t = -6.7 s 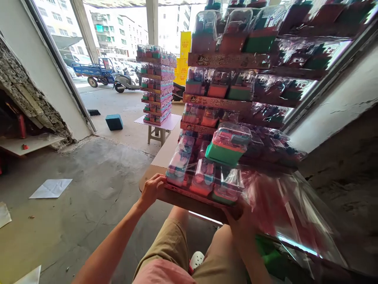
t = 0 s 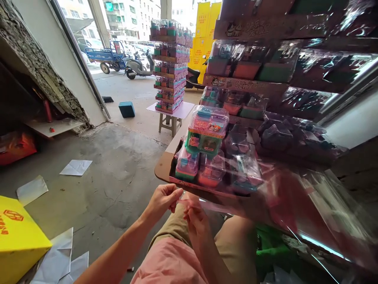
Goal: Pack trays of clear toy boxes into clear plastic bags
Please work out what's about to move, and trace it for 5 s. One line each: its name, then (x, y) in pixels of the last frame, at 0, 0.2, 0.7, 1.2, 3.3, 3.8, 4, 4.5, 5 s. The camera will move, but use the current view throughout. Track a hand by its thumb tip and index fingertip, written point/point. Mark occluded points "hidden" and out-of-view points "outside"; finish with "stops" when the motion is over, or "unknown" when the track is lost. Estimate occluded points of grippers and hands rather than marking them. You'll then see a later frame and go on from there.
left hand: (184, 189)/(174, 201) (187, 191)/(176, 203) (182, 187)/(173, 200) (182, 198)/(175, 203) unknown
right hand: (190, 210)/(189, 208) (185, 205)/(183, 201) unknown

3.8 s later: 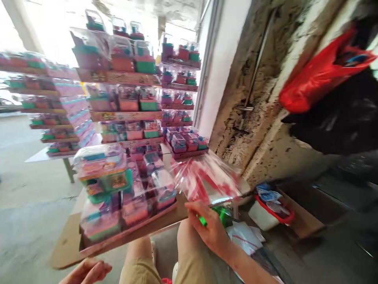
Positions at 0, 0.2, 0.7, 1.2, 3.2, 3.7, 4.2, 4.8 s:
cardboard tray of clear toy boxes: (130, 201) (130, 201) (130, 201) (130, 201) (136, 196) (138, 191) (132, 195) (134, 197)
clear plastic bag: (139, 205) (140, 203) (143, 199) (143, 196) (146, 195) (148, 189) (142, 193) (144, 195)

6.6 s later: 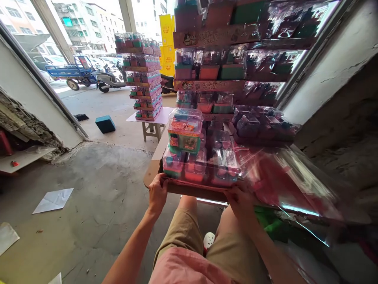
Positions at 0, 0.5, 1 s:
right hand: (226, 190)/(228, 196) (226, 190)/(230, 196) (210, 200)/(201, 193)

